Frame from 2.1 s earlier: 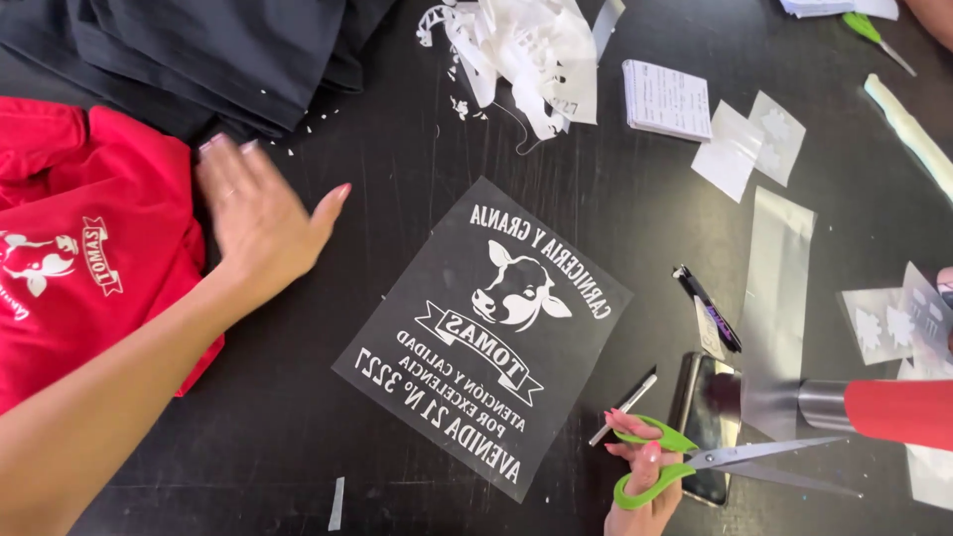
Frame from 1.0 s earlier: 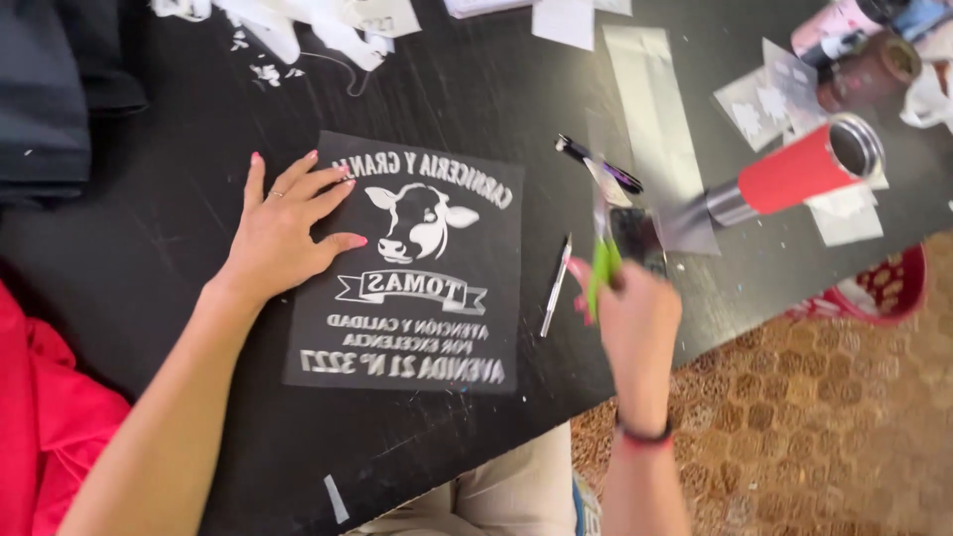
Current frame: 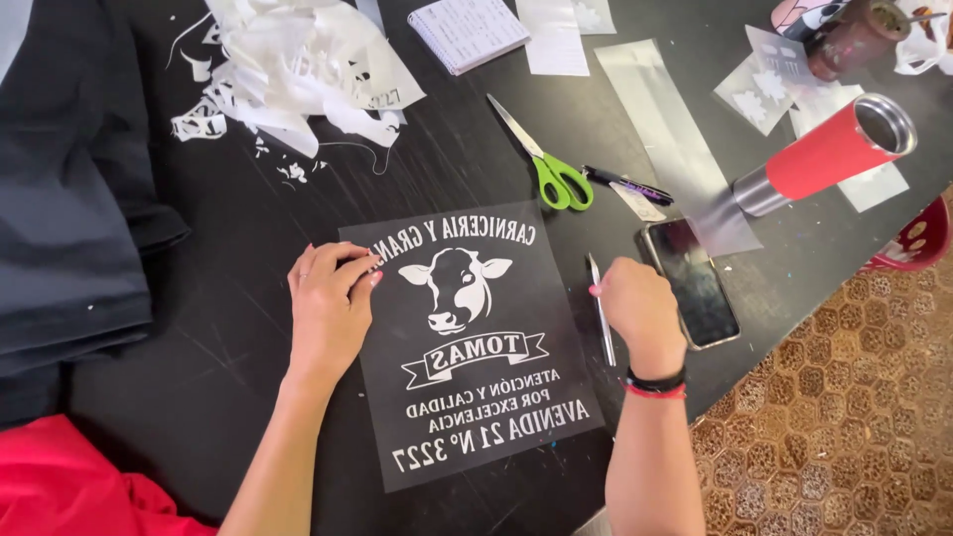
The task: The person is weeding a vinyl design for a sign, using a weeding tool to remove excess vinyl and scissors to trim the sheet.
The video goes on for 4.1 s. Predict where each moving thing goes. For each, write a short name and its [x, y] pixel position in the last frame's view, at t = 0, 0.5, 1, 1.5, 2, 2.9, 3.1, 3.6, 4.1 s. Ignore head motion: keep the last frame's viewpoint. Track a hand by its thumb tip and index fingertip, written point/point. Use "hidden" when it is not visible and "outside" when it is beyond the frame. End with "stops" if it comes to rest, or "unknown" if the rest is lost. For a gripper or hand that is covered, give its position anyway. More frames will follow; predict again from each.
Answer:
clear vinyl sheet with white cow design: [468, 339] [468, 339] [468, 339] [468, 339] [461, 339] [459, 298] [463, 286] [457, 288] [430, 269]
silver craft knife: [602, 310] [570, 197] [546, 210] [616, 212] [565, 214] [576, 221] stops
left hand: [378, 273]/[375, 263] [290, 251]/[315, 276] [320, 260]/[335, 300] [294, 253]/[302, 265] [349, 265]/[317, 223] [327, 250]/[346, 247] [345, 257]/[359, 259] [337, 257]/[356, 264] [301, 247]/[322, 259]
right hand: [593, 289]/[611, 291] [562, 226]/[556, 215] [554, 221]/[554, 192] [651, 186]/[602, 190] [544, 205]/[542, 187] [554, 200]/[578, 200] [564, 197]/[587, 199] [551, 200]/[574, 200] [572, 198]/[555, 200]

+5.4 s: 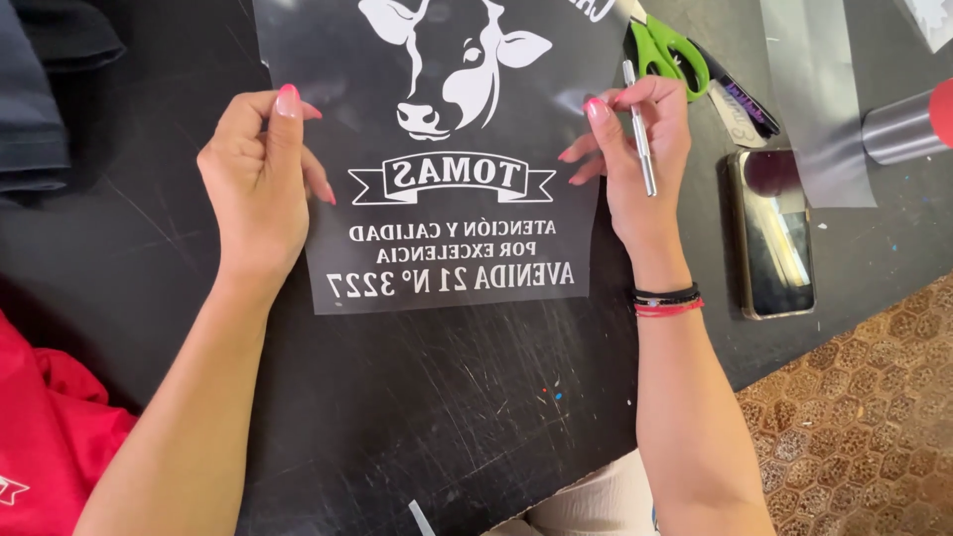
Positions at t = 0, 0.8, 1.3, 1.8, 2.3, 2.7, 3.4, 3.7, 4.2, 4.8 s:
clear vinyl sheet with white cow design: [447, 134] [456, 150] [458, 174] [456, 196] [460, 214] [458, 217] [450, 193] [456, 193] [455, 218] [459, 253]
silver craft knife: [639, 131] [641, 130] [635, 134] [623, 138] [620, 138] [622, 135] [621, 145] [624, 137] [626, 143] [638, 129]
left hand: [287, 95]/[312, 127] [291, 98]/[319, 134] [294, 116]/[302, 117] [315, 128]/[324, 121] [297, 127]/[316, 134] [293, 132]/[313, 132] [274, 107]/[307, 128] [274, 106]/[304, 120] [296, 144]/[297, 110] [305, 112]/[316, 120]
right hand: [594, 105]/[622, 107] [595, 103]/[622, 105] [594, 108]/[616, 110] [581, 122]/[601, 115] [580, 128]/[593, 118] [583, 133]/[601, 116] [580, 125]/[603, 114] [584, 121]/[607, 112] [591, 126]/[606, 119] [608, 103]/[627, 107]

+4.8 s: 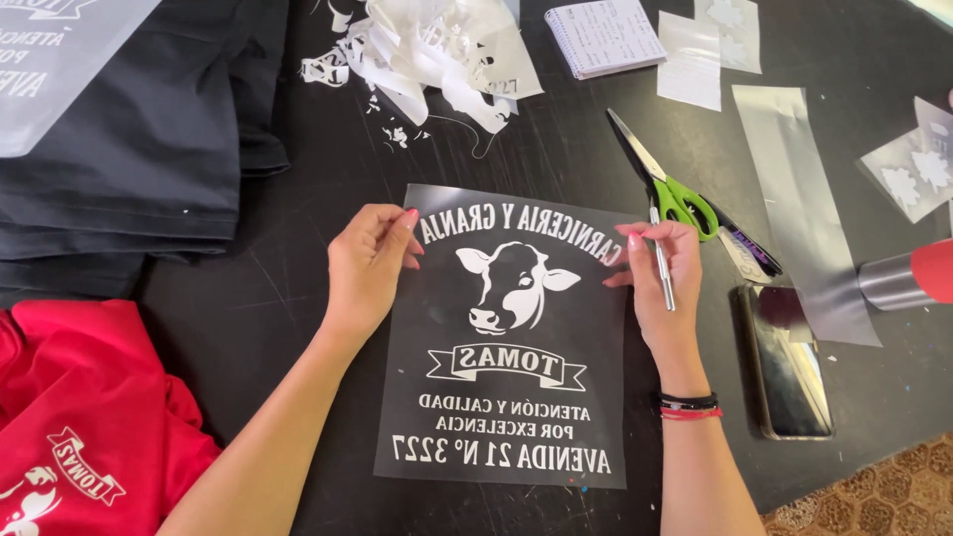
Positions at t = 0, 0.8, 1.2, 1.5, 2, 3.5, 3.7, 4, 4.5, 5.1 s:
clear vinyl sheet with white cow design: [506, 338] [521, 356] [518, 355] [520, 351] [510, 348] [526, 338] [528, 338] [526, 339] [529, 340] [516, 339]
silver craft knife: [660, 256] [682, 252] [578, 308] [561, 297] [541, 302] [545, 309] [540, 306] [534, 311] [539, 306] [514, 274]
left hand: [407, 218]/[412, 224] [411, 232]/[412, 192] [501, 293]/[503, 270] [486, 289]/[487, 278] [484, 288]/[481, 279] [479, 284]/[477, 282] [476, 274]/[470, 273] [474, 275]/[476, 268] [477, 276]/[472, 284] [456, 256]/[456, 262]
right hand: [636, 235]/[651, 239] [651, 233]/[669, 219] [539, 307]/[521, 288] [544, 295]/[531, 285] [529, 310]/[523, 301] [508, 295]/[518, 307] [509, 306]/[516, 307] [505, 311]/[509, 307] [512, 293]/[516, 308] [541, 281]/[531, 283]

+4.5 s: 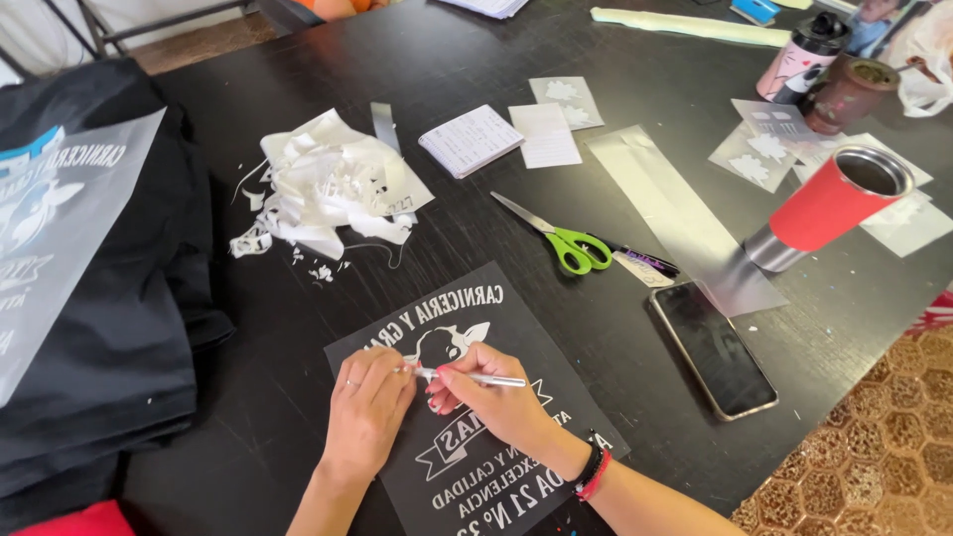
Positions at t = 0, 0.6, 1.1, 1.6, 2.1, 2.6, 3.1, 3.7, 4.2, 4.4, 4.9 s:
silver craft knife: [469, 377] [443, 356] [442, 379] [442, 389] [435, 371] [436, 375] [446, 358] [448, 376] [442, 379] [445, 368] [480, 321]
left hand: [409, 369]/[406, 378] [389, 358]/[387, 363] [407, 367]/[401, 378] [404, 374]/[406, 374] [386, 357]/[386, 376] [391, 362]/[389, 378] [385, 358]/[387, 346] [408, 369]/[403, 366] [410, 371]/[403, 369] [403, 361]/[396, 364] [392, 349]/[385, 353]
right hand: [442, 374]/[450, 386] [466, 354]/[461, 358] [445, 389]/[449, 381] [444, 386]/[460, 399] [451, 382]/[455, 389] [453, 382]/[458, 398] [463, 366]/[458, 367] [451, 381]/[451, 375] [454, 383]/[451, 388] [455, 374]/[446, 364] [506, 314]/[489, 317]

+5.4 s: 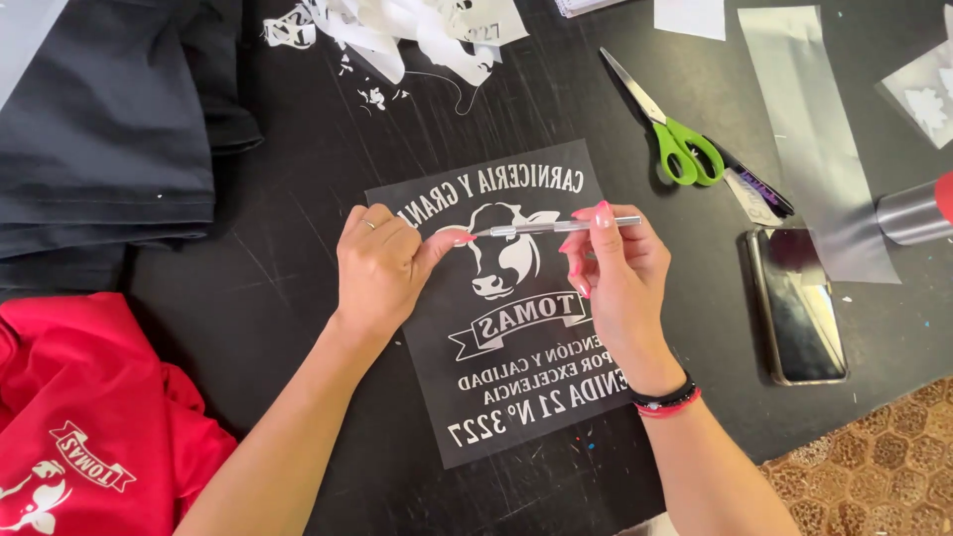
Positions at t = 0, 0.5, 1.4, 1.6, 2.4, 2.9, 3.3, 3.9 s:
silver craft knife: [557, 226] [562, 227] [570, 230] [568, 232] [565, 239] [587, 222] [564, 238] [561, 239]
right hand: [606, 208]/[577, 222] [617, 206]/[587, 220] [573, 218]/[558, 228] [572, 221]/[557, 231] [565, 229]/[555, 240] [589, 211]/[578, 220] [593, 217]/[559, 238] [588, 215]/[559, 238]

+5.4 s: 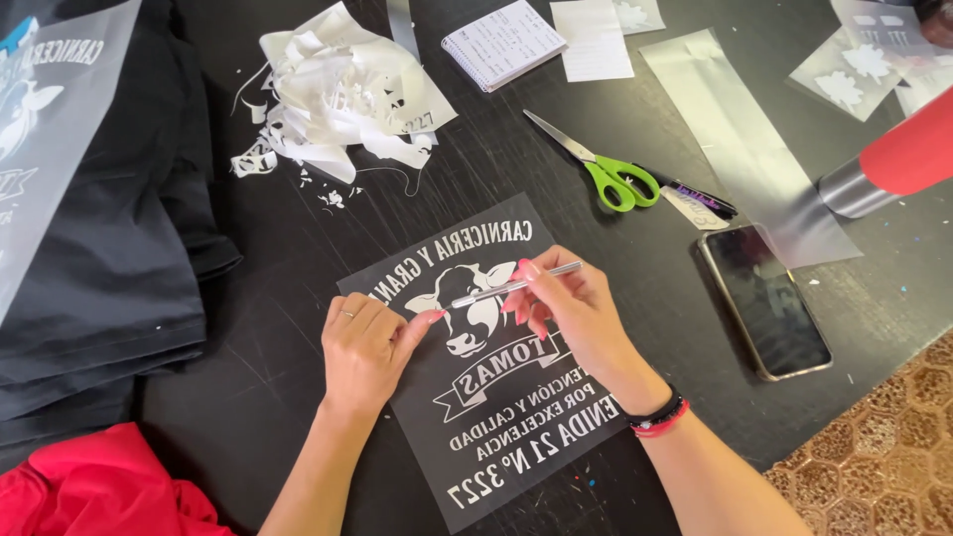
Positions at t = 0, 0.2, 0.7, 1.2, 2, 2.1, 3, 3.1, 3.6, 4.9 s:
silver craft knife: [512, 286] [510, 290] [510, 286] [509, 292] [494, 279] [489, 287] [467, 310] [477, 286] [565, 212] [596, 213]
left hand: [433, 315]/[393, 347] [431, 312]/[392, 345] [428, 310]/[391, 344] [434, 313]/[389, 344] [428, 300]/[415, 279] [425, 298]/[416, 282] [418, 301]/[415, 297] [407, 292]/[403, 295] [344, 298]/[341, 287] [295, 277]/[311, 265]
right hand: [528, 266]/[517, 284] [521, 270]/[525, 299] [520, 272]/[520, 285] [533, 264]/[521, 296] [509, 282]/[503, 278] [504, 286]/[499, 282] [473, 314]/[477, 310] [491, 295]/[488, 288] [578, 243]/[568, 253] [542, 247]/[572, 258]

